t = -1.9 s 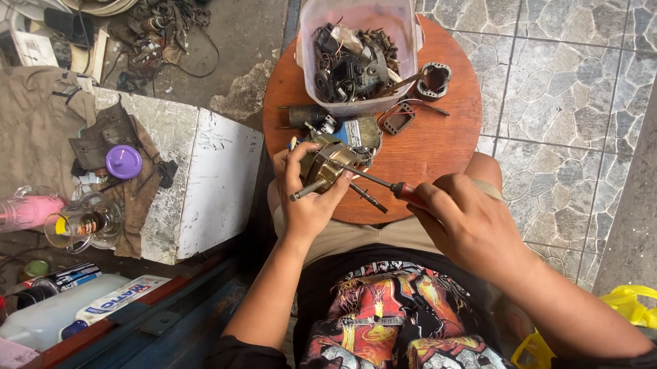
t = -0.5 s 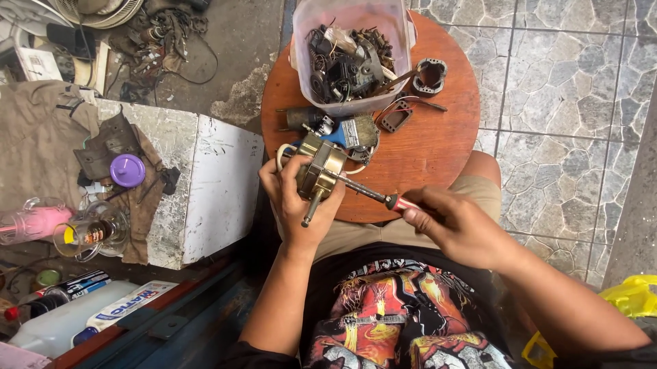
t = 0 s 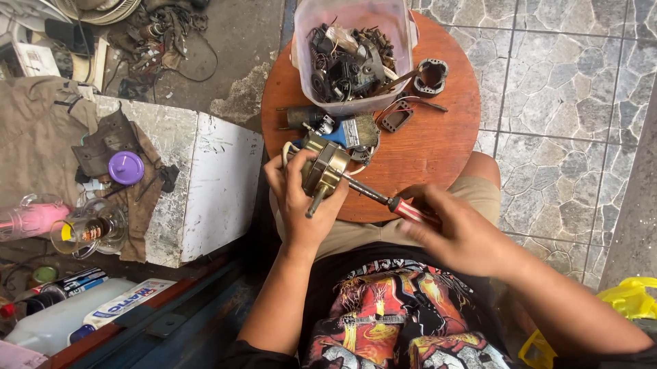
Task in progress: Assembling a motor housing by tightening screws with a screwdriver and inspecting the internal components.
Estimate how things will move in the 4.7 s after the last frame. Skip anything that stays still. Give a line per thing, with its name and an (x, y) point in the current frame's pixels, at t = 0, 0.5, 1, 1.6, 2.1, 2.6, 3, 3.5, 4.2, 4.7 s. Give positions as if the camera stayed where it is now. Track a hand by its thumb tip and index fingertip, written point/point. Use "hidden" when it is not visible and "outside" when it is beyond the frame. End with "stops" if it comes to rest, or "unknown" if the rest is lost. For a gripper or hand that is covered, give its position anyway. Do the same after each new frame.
brass-colored fan motor: (324, 169) (326, 173) (326, 172) (341, 179) (326, 168) (325, 168) (326, 167) (326, 168) (355, 169) (394, 161)
red-handled screwdriver: (399, 206) (402, 199) (403, 196) (401, 194) (401, 202) (403, 194) (403, 198) (400, 199) (428, 168) (405, 147)
left hand: (342, 179)/(314, 156) (343, 182)/(315, 159) (343, 184)/(315, 164) (352, 189)/(322, 169) (344, 176)/(313, 167) (342, 177)/(311, 167) (342, 176)/(312, 166) (344, 177)/(316, 164) (378, 180)/(344, 147) (390, 179)/(395, 135)
right hand: (403, 232)/(401, 202) (412, 212)/(419, 193) (406, 211)/(407, 192) (427, 213)/(410, 191) (410, 224)/(415, 195) (408, 209)/(411, 190) (410, 214)/(413, 194) (403, 209)/(402, 196) (410, 187)/(418, 163) (396, 165)/(396, 142)

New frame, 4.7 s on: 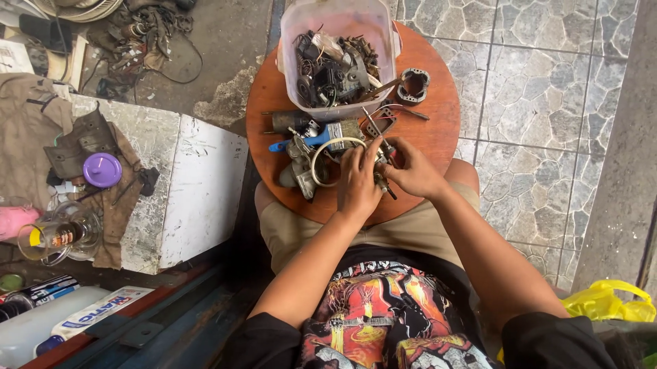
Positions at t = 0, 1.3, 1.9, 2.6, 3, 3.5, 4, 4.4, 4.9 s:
dark sandpaper strip: (417, 114) hidden (382, 190) (381, 189) (379, 212) (379, 193) (401, 168) (373, 176) (359, 189)
left hand: (373, 182)/(378, 138) (352, 209)/(348, 186) (375, 198)/(362, 169) (361, 210)/(353, 188) (371, 226)/(366, 215) (376, 200)/(377, 196) (382, 199)/(380, 198) (375, 187)/(363, 167) (351, 185)/(342, 191)
right hand: (379, 168)/(380, 145) (407, 118)/(409, 114) (383, 202)/(382, 195) (395, 180)/(406, 158) (376, 215)/(379, 201) (391, 180)/(379, 180) (403, 165)/(400, 171) (377, 187)/(375, 184) (370, 199)/(377, 201)

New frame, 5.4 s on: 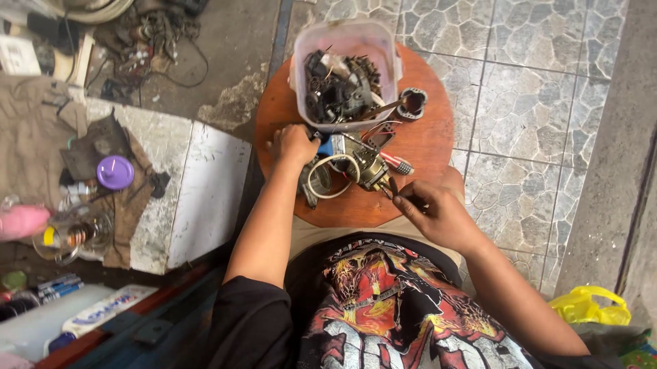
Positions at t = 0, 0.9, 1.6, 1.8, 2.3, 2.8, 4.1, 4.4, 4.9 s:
dark sandpaper strip: (395, 189) (400, 192) (397, 196) (395, 196) (389, 197) (373, 184) (382, 183) (366, 195) (368, 189)
silver and black gearbox housing: (314, 138) (315, 138) (315, 138) (314, 139) (308, 136) (277, 127) (340, 200) stops
left hand: (321, 141)/(309, 139) (311, 137)/(304, 138) (307, 134)/(302, 133) (310, 135)/(304, 136) (315, 132)/(305, 131) (293, 123)/(283, 121) (381, 216)/(323, 153) (370, 216)/(323, 149) (356, 215)/(348, 189)
right hand: (397, 201)/(399, 203) (401, 207)/(404, 210) (396, 210)/(400, 214) (395, 210)/(398, 213) (392, 210)/(393, 212) (383, 194)/(377, 186) (383, 194)/(377, 167) (371, 194)/(367, 186) (373, 191)/(370, 191)

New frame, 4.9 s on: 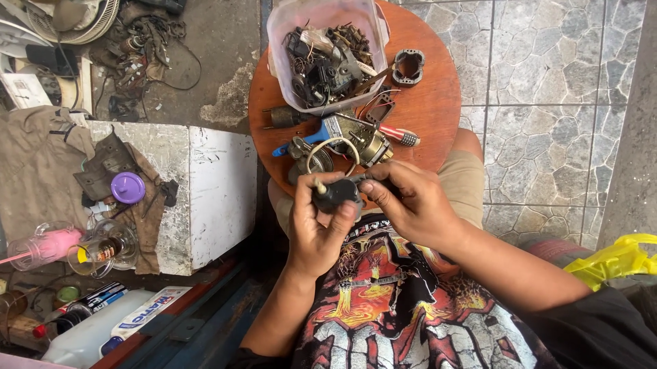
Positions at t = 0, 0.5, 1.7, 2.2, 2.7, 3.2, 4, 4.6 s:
dark sandpaper strip: (359, 179) (357, 173) (358, 175) (354, 182) (349, 185) (352, 182) (347, 192) (346, 185)
silver and black gearbox housing: (338, 195) (344, 193) (345, 198) (340, 198) (344, 207) (327, 202) (331, 211) (334, 202)
left hand: (349, 210)/(339, 181) (359, 206)/(352, 176) (337, 195)/(342, 181) (336, 198)/(337, 181) (345, 199)/(344, 190) (316, 195)/(324, 187) (348, 212)/(338, 195) (330, 203)/(328, 188)
right hand: (365, 181)/(362, 181) (358, 171)/(356, 167) (359, 177)/(371, 164) (350, 189)/(355, 176) (347, 184)/(355, 184) (354, 185)/(355, 168) (348, 192)/(350, 193) (345, 182)/(362, 182)

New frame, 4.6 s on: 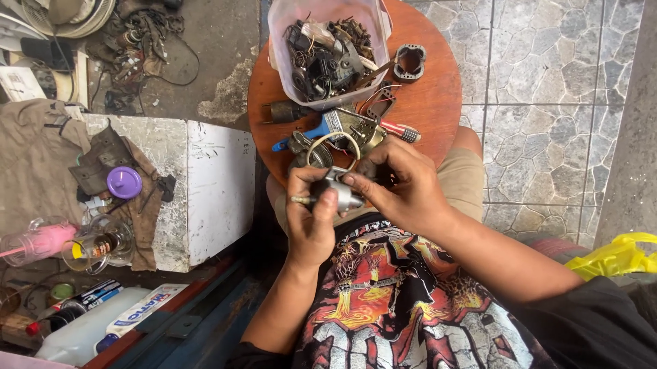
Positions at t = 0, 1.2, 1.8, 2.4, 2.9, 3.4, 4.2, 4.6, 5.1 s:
dark sandpaper strip: (347, 176) (346, 180) (364, 162) (349, 174) (347, 186) (344, 204) (355, 157) (350, 177) (350, 181)
silver and black gearbox housing: (335, 194) (345, 203) (333, 192) (339, 200) (328, 202) (325, 205) (328, 203) (336, 193) (336, 195)
left hand: (331, 195)/(329, 180) (351, 210)/(339, 191) (324, 194)/(326, 180) (328, 192)/(337, 180) (315, 178)/(334, 182) (314, 179)/(336, 187) (313, 180)/(336, 183) (334, 196)/(334, 164) (334, 195)/(337, 173)
right hand: (346, 173)/(364, 173) (348, 178)/(360, 177) (358, 165)/(365, 156) (349, 175)/(354, 168) (346, 190)/(354, 181) (345, 210)/(355, 204) (359, 158)/(364, 150) (353, 177)/(360, 176) (356, 182)/(359, 180)

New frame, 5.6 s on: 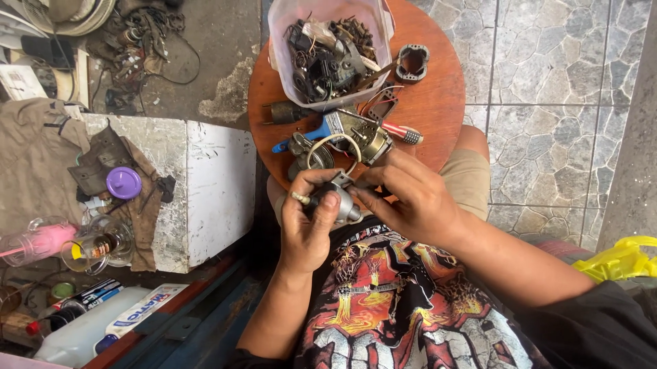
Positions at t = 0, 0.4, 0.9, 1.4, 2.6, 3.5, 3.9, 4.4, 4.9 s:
dark sandpaper strip: (352, 186) (350, 181) (349, 184) (349, 185) (350, 189) (348, 186) (348, 184) (366, 168) (345, 182)
silver and black gearbox housing: (336, 202) (341, 204) (337, 204) (335, 205) (334, 205) (335, 205) (337, 205) (321, 192) (332, 198)
left hand: (337, 202)/(340, 177) (343, 205)/(346, 180) (345, 209)/(347, 183) (341, 207)/(345, 181) (340, 209)/(340, 177) (341, 211)/(341, 177) (349, 214)/(344, 180) (319, 206)/(323, 168) (335, 204)/(338, 176)
right hand: (356, 185)/(362, 184) (355, 178)/(358, 177) (353, 183)/(356, 181) (354, 181)/(357, 180) (351, 188)/(357, 187) (348, 187)/(355, 184) (350, 185)/(353, 184) (367, 172)/(373, 165) (347, 181)/(349, 178)

